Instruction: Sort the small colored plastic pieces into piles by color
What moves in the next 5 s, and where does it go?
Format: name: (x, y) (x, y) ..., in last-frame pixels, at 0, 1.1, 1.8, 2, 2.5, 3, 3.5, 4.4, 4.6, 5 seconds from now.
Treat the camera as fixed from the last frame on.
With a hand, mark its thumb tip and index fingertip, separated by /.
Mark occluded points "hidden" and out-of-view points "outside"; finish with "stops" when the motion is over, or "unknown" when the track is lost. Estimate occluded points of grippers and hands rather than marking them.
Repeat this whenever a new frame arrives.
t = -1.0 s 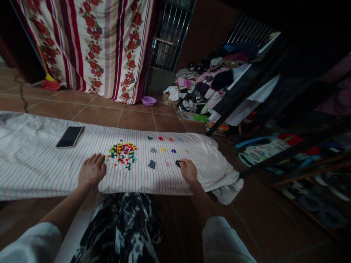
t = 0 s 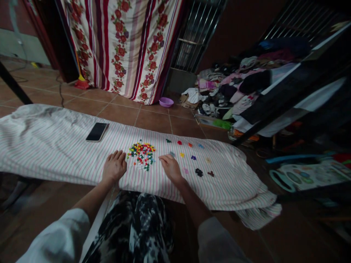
small gray plastic piece: hidden hidden (149, 152) (152, 153) (152, 160) (150, 160) (174, 164) hidden hidden hidden
right hand: (162, 159)/(158, 158) (146, 148)/(144, 147) (149, 152)/(148, 151) (153, 153)/(151, 154) (153, 163)/(151, 161) (153, 162)/(150, 160) (176, 166)/(172, 164) (180, 174)/(175, 165) stops

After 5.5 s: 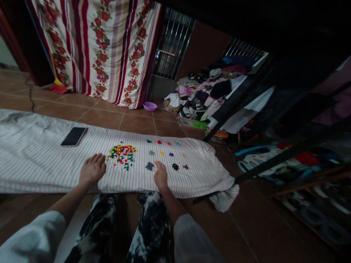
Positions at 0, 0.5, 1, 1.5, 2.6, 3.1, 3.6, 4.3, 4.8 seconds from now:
small red plastic piece: hidden hidden hidden hidden hidden hidden (134, 156) (148, 146) (154, 140)
right hand: (158, 172)/(154, 162) (158, 172)/(153, 162) (159, 173)/(153, 163) (159, 172)/(154, 163) (158, 169)/(154, 164) (138, 156)/(135, 155) (134, 157)/(132, 157) (147, 148)/(146, 146) (154, 141)/(151, 140)

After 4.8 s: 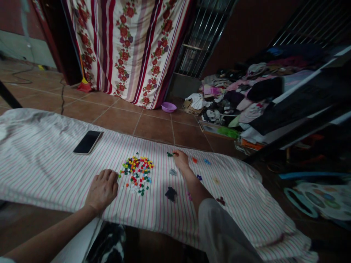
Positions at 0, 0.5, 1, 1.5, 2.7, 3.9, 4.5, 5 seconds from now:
small red plastic piece: hidden hidden hidden (139, 151) (173, 151) (173, 152) hidden hidden
right hand: (175, 155)/(171, 153) (174, 156)/(169, 153) (170, 152)/(166, 149) (139, 152)/(137, 152) (172, 152)/(169, 151) (175, 153)/(170, 150) (142, 172)/(140, 171) (141, 171)/(139, 170)

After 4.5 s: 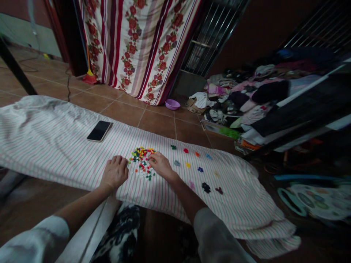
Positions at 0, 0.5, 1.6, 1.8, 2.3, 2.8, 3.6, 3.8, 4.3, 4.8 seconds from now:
small dark gray plastic piece: hidden (146, 157) (179, 174) (177, 174) (175, 174) (175, 173) hidden hidden hidden hidden
right hand: (150, 161)/(148, 160) (149, 161)/(146, 159) (181, 175)/(177, 173) (179, 177)/(175, 174) (178, 176)/(173, 174) (178, 176)/(171, 173) (153, 164)/(150, 161) (151, 162)/(149, 162) (148, 162)/(146, 161) (148, 159)/(146, 161)

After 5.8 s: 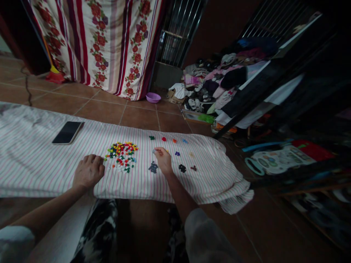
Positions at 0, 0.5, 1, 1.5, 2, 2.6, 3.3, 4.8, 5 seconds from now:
small light blue plastic piece: (155, 150) (171, 150) (190, 141) (189, 140) (188, 141) hidden hidden hidden hidden
right hand: (156, 151)/(154, 150) (171, 153)/(169, 150) (191, 143)/(188, 140) (190, 142)/(187, 140) (190, 142)/(188, 139) (161, 140)/(157, 140) (131, 151)/(127, 150) stops

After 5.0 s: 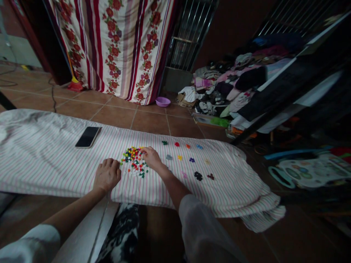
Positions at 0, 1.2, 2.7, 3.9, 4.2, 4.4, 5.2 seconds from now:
small light blue plastic piece: (141, 150) (202, 150) hidden hidden hidden hidden hidden
right hand: (145, 155)/(140, 153) (204, 152)/(201, 150) (161, 159)/(156, 159) (151, 167)/(145, 160) (151, 169)/(146, 162) (152, 171)/(147, 161) (151, 167)/(147, 161)

